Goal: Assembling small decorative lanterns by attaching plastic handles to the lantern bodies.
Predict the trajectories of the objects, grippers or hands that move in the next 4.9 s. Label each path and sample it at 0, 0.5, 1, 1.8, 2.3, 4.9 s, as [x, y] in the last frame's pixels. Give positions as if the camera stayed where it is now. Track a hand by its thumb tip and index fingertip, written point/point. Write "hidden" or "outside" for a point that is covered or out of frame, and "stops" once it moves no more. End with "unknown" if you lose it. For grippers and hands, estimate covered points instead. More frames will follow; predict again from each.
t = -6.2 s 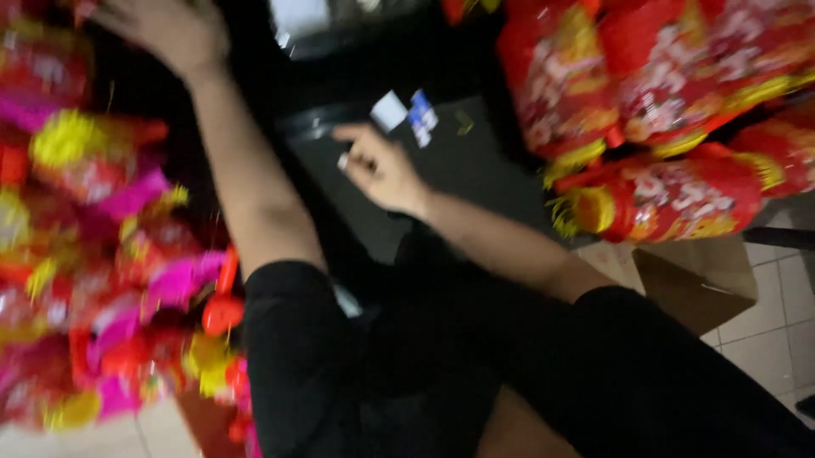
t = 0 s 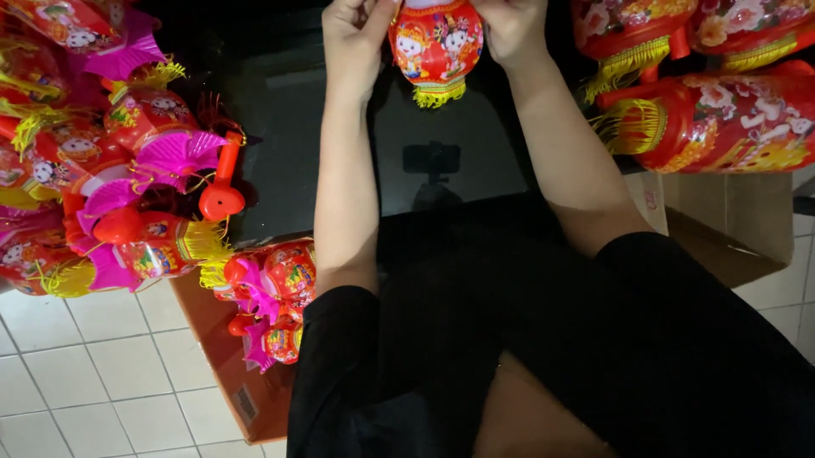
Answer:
small red lantern with pink roof, yellow tassel and red stick handle: [437, 43] [422, 17] [419, 39] [380, 26] [384, 22] hidden
left hand: [391, 4]/[383, 16] [435, 43]/outside [422, 74]/[400, 6] [377, 53]/[373, 1] [358, 19]/outside unknown

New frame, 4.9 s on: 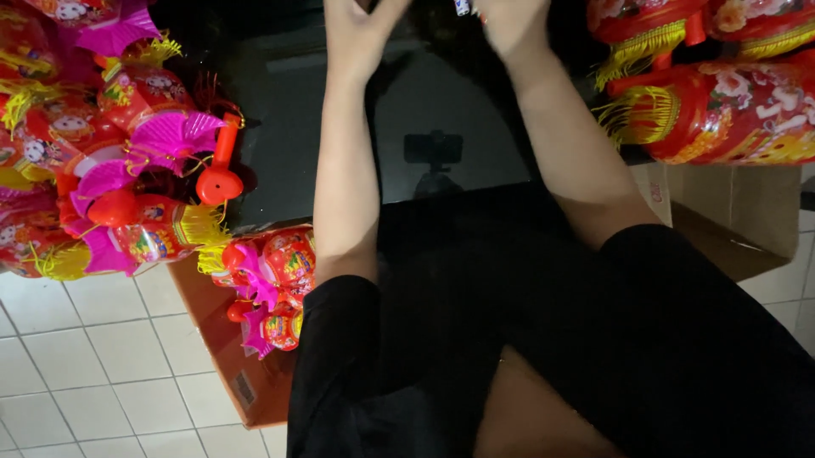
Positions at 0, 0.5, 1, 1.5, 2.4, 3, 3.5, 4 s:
small red lantern with pink roof, yellow tassel and red stick handle: hidden [404, 25] [345, 16] [296, 40] [291, 48] [273, 51] stops

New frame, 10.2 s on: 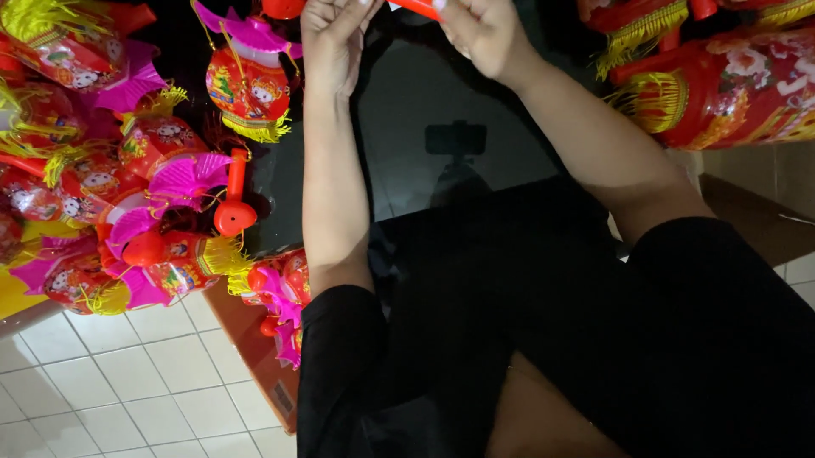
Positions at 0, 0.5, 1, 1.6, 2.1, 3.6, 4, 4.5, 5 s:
small red lantern with pink roof, yellow tassel and red stick handle: [248, 83] [249, 81] [257, 71] [259, 68] [255, 64] [286, 34] [367, 69] [441, 85] [361, 18]
left hand: outside outside [391, 6]/outside [393, 6]/outside [400, 1]/outside [415, 35]/outside [414, 228]/[419, 143] [412, 136]/[431, 39] [340, 36]/outside
right hand: [441, 1]/[458, 39] [424, 21]/[438, 49] [422, 25]/[430, 16] [423, 24]/[422, 21] [415, 25]/[418, 6] [434, 23]/[414, 69] [483, 74]/[486, 99] outside outside

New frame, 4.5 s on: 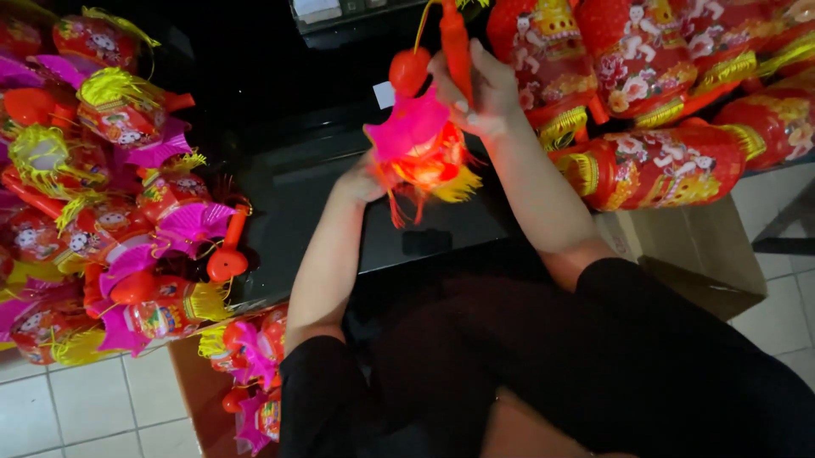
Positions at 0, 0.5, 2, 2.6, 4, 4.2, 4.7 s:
small red lantern with pink roof, yellow tassel and red stick handle: [422, 150] [362, 108] [386, 122] [407, 158] [322, 163] [323, 160] [297, 125]
left hand: [398, 190]/[413, 124] [346, 117]/[364, 94] [388, 150]/[387, 110] [399, 171]/[404, 163] [397, 181]/[389, 176] [418, 120]/[423, 106] [408, 106]/[406, 84]
right hand: [475, 48]/[434, 70] [435, 79]/[413, 80] [420, 97]/[409, 90] [448, 161]/[456, 143] [432, 127]/[411, 140] [436, 125]/[419, 125] [443, 118]/[436, 108]

